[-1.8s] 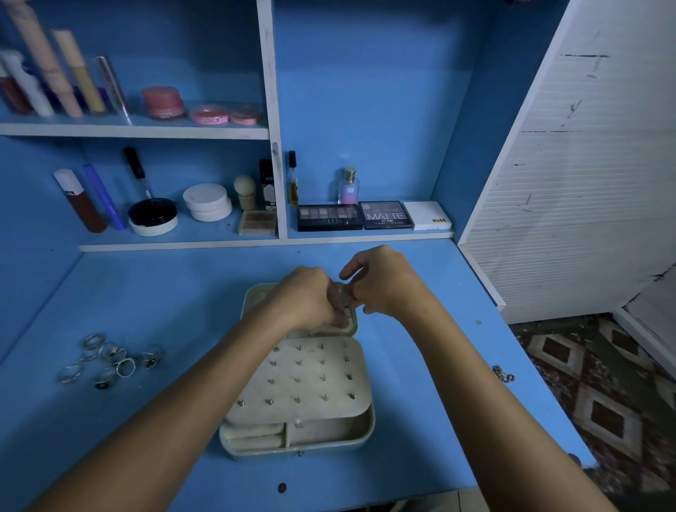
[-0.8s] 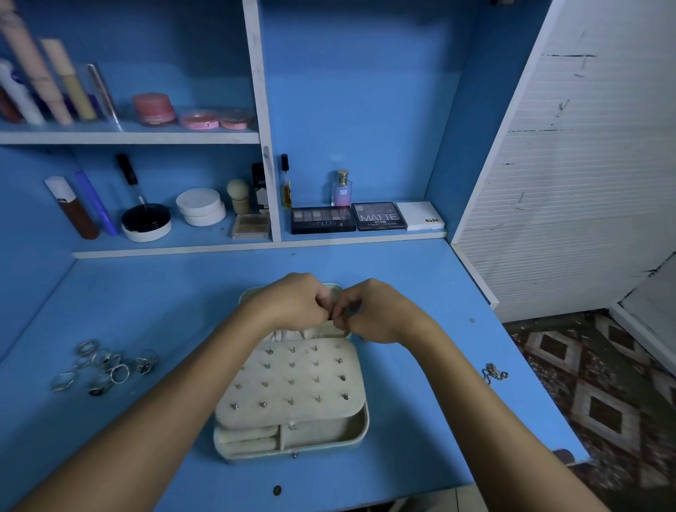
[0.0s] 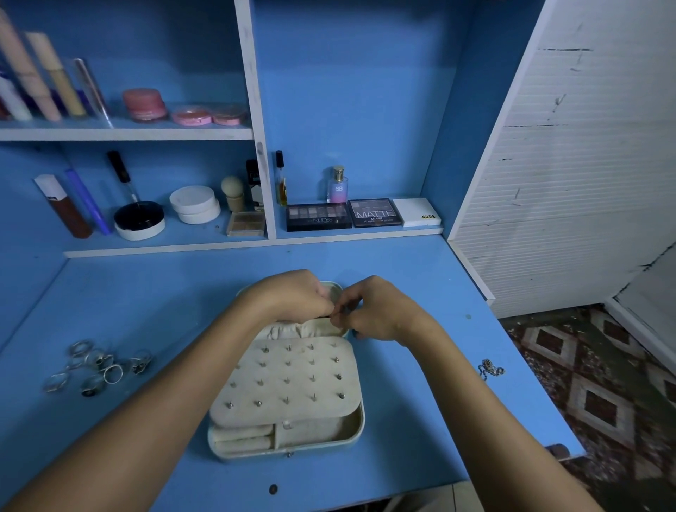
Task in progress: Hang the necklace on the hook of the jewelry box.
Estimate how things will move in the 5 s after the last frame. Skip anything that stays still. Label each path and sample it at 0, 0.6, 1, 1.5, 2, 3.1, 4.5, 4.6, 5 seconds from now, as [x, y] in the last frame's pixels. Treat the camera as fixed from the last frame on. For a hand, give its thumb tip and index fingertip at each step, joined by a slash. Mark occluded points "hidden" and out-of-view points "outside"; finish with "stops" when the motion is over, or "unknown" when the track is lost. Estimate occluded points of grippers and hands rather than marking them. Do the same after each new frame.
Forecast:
thin beaded chain necklace: [490, 369] [490, 369] [490, 369] [490, 369] [491, 372] [484, 337] [376, 279] [368, 280] [356, 291]
left hand: [330, 309]/[321, 321] [325, 317]/[330, 304] [342, 308]/[349, 304] [425, 327]/[429, 324] [486, 367]/[481, 359] [482, 312]/[479, 317] [366, 249]/[385, 265] [347, 255]/[372, 273] [346, 294]/[335, 301]
right hand: [340, 318]/[331, 322] [340, 316]/[329, 319] [358, 303]/[358, 306] [457, 321]/[453, 322] [494, 370]/[496, 365] [502, 354]/[487, 350] [384, 296]/[384, 305] [384, 294]/[383, 303] [359, 271]/[356, 276]

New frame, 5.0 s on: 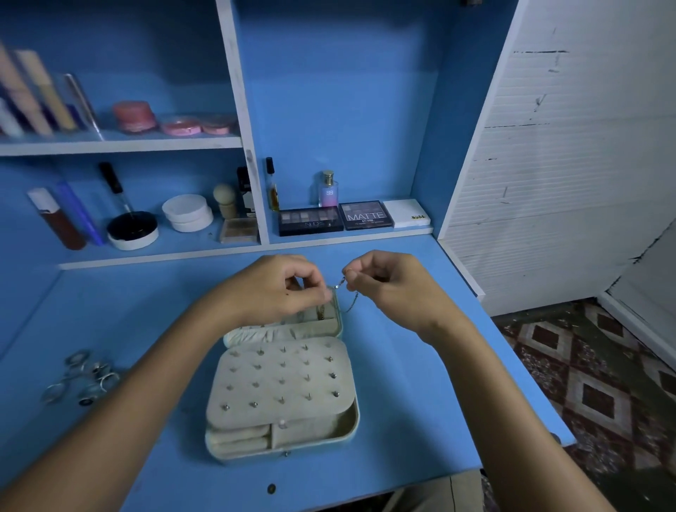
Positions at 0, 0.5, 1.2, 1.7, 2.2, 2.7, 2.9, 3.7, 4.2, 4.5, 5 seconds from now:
thin beaded chain necklace: [344, 290] [313, 285] [300, 294] [301, 304] [302, 301] [303, 300] [304, 300] [302, 305] [307, 310] [307, 310] [313, 310]
left hand: [335, 294]/[326, 301] [310, 291]/[308, 291] [294, 280]/[295, 283] [281, 301]/[291, 302] [283, 294]/[299, 291] [276, 299]/[291, 299] [280, 298]/[292, 299] [281, 300]/[297, 297] [286, 302]/[308, 302] [287, 306]/[315, 301] [295, 310]/[311, 322]
right hand: [348, 271]/[345, 276] [314, 264]/[306, 265] [312, 276]/[313, 280] [326, 286]/[316, 293] [328, 282]/[321, 291] [323, 291]/[320, 284] [320, 291]/[324, 282] [312, 290]/[315, 287] [324, 313]/[317, 317] [324, 321]/[315, 325] [328, 318]/[322, 323]

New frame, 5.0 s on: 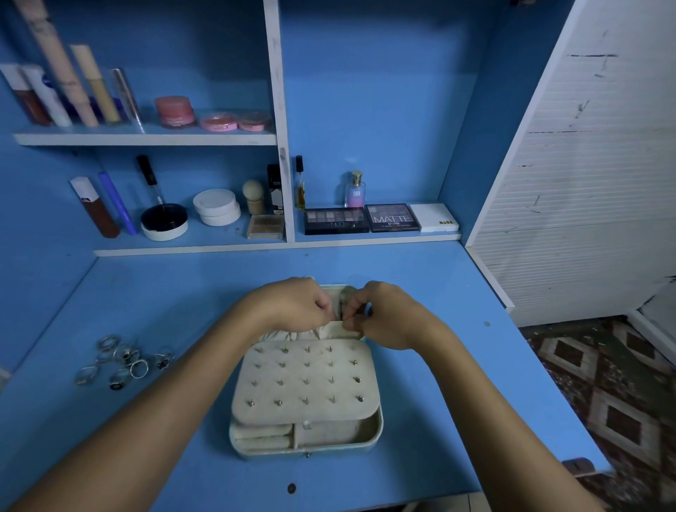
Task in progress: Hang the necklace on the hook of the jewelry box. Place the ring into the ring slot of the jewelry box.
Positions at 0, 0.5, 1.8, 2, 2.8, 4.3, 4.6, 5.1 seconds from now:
thin beaded chain necklace: [339, 311] hidden [322, 311] [322, 311] hidden hidden hidden hidden
cream earring panel of the jewelry box: [306, 381] [306, 381] [308, 381] [309, 372] [305, 307] [291, 321] stops
ornate silver ring: [163, 359] [163, 359] [163, 359] [163, 359] [163, 359] [163, 359] [162, 360] [167, 339]
silver ring with decorated top: [122, 353] [122, 353] [122, 353] [122, 353] [122, 353] [122, 353] [123, 351] [114, 333]
left hand: [321, 311]/[336, 324] [322, 310]/[328, 312] [241, 368]/[253, 357] [246, 369]/[253, 355] [252, 322]/[254, 311] [107, 338]/[102, 354] [120, 344]/[109, 360] [113, 331]/[107, 345]
right hand: [353, 321]/[347, 325] [346, 323]/[345, 323] [375, 355]/[366, 357] [369, 357]/[365, 355] [363, 322]/[356, 311] [171, 331]/[173, 340] [162, 355]/[173, 361] [165, 344]/[168, 347]

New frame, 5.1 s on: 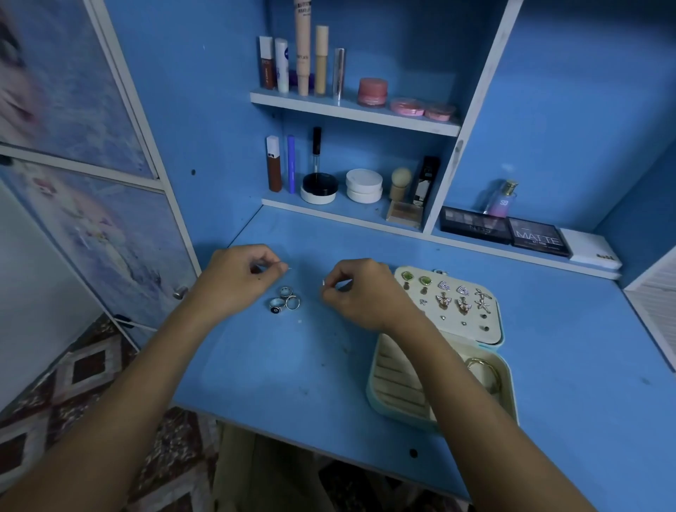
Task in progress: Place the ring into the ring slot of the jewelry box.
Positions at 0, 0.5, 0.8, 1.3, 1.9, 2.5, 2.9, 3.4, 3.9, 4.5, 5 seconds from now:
ornate silver ring: [324, 285] [396, 279] [431, 304] [433, 323] [421, 333] [415, 340] stops
silver ring with decorated top: [285, 267] [337, 271] [386, 298] [395, 325] [394, 334] [397, 340] [398, 340] [394, 335] stops
silver ring with small setting: [270, 275] [270, 275] [270, 275] [270, 275] [270, 275] [270, 275] [270, 275] [270, 275] [270, 275] [270, 273] [298, 258]
small silver ring with stone: [285, 291] [285, 291] [285, 291] [285, 291] [285, 291] [285, 291] [285, 291] [285, 291] [285, 291] [290, 290] [328, 276]
left hand: [287, 265]/[281, 275] [346, 282]/[343, 262] [383, 301]/[393, 288] [399, 336]/[406, 320] [399, 343]/[402, 330] [400, 345]/[404, 338] [401, 344]/[406, 341] [365, 312]/[369, 310] [257, 275]/[269, 272] [262, 275]/[270, 274] [292, 266]/[292, 264]
right hand: [324, 289]/[326, 292] [383, 295]/[388, 287] [419, 316]/[429, 309] [426, 332]/[426, 318] [418, 344]/[414, 323] [413, 342]/[404, 333] [411, 345]/[406, 335] [407, 309]/[406, 317] [322, 276]/[299, 279] [307, 291]/[291, 292] [338, 279]/[333, 281]

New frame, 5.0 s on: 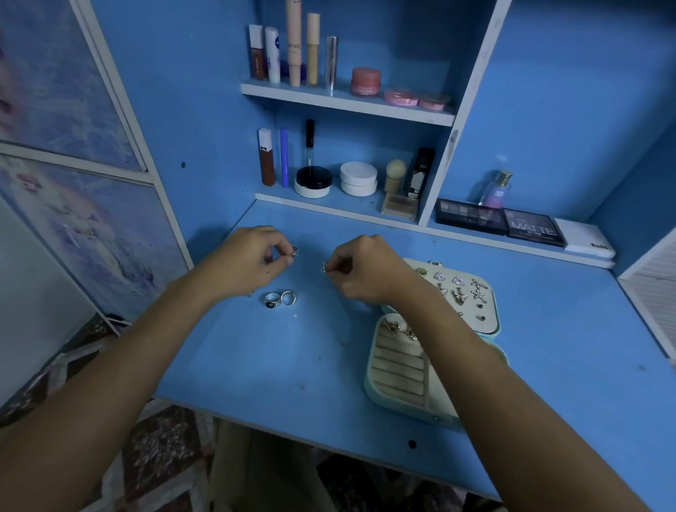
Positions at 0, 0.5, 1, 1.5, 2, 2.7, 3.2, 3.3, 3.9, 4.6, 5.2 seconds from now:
silver ring with small setting: [294, 252] [372, 280] [399, 338] [398, 351] [399, 351] [393, 351] [391, 351] [390, 350] hidden hidden hidden
small silver ring with stone: [324, 269] [398, 282] [420, 335] [413, 354] [409, 352] [410, 353] [412, 356] stops
left hand: [287, 260]/[287, 258] [363, 286]/[363, 285] [396, 341]/[397, 338] [396, 355]/[398, 354] [400, 349]/[399, 351] [387, 349]/[392, 357] [391, 350]/[391, 354] [391, 350]/[391, 354] [292, 295]/[300, 293] [249, 301]/[252, 286] [258, 299]/[261, 277]
right hand: [334, 272]/[329, 274] [397, 292]/[403, 291] [423, 342]/[418, 336] [419, 359]/[407, 358] [420, 353]/[406, 353] [416, 351]/[404, 353] [419, 357]/[407, 360] [426, 354]/[408, 358] [375, 295]/[359, 296] [288, 293]/[284, 281] [300, 291]/[289, 293]

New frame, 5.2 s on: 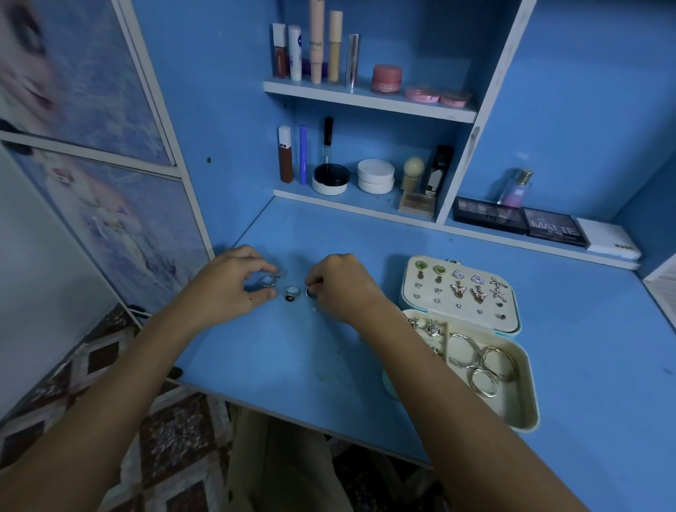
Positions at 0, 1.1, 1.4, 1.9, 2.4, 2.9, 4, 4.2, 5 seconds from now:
silver ring with black stone: [292, 295] [318, 287] [372, 294] [412, 343] [403, 357] [408, 356] stops
wide silver band ring: [311, 291] [353, 274] [398, 290] [432, 348] [432, 361] [424, 360] stops
left hand: [277, 293]/[279, 271] [323, 291]/[319, 291] [367, 295]/[376, 290] [414, 344]/[423, 334] [417, 365]/[418, 354] [414, 360]/[418, 357] [410, 362]/[411, 360] [404, 352]/[414, 351] [285, 279]/[288, 266]
right hand: [318, 286]/[307, 287] [362, 274]/[353, 274] [400, 289]/[396, 282] [433, 356]/[422, 341] [430, 371]/[425, 356] [436, 366]/[419, 359] [441, 361]/[425, 366] [446, 352]/[428, 361] [345, 264]/[327, 266]

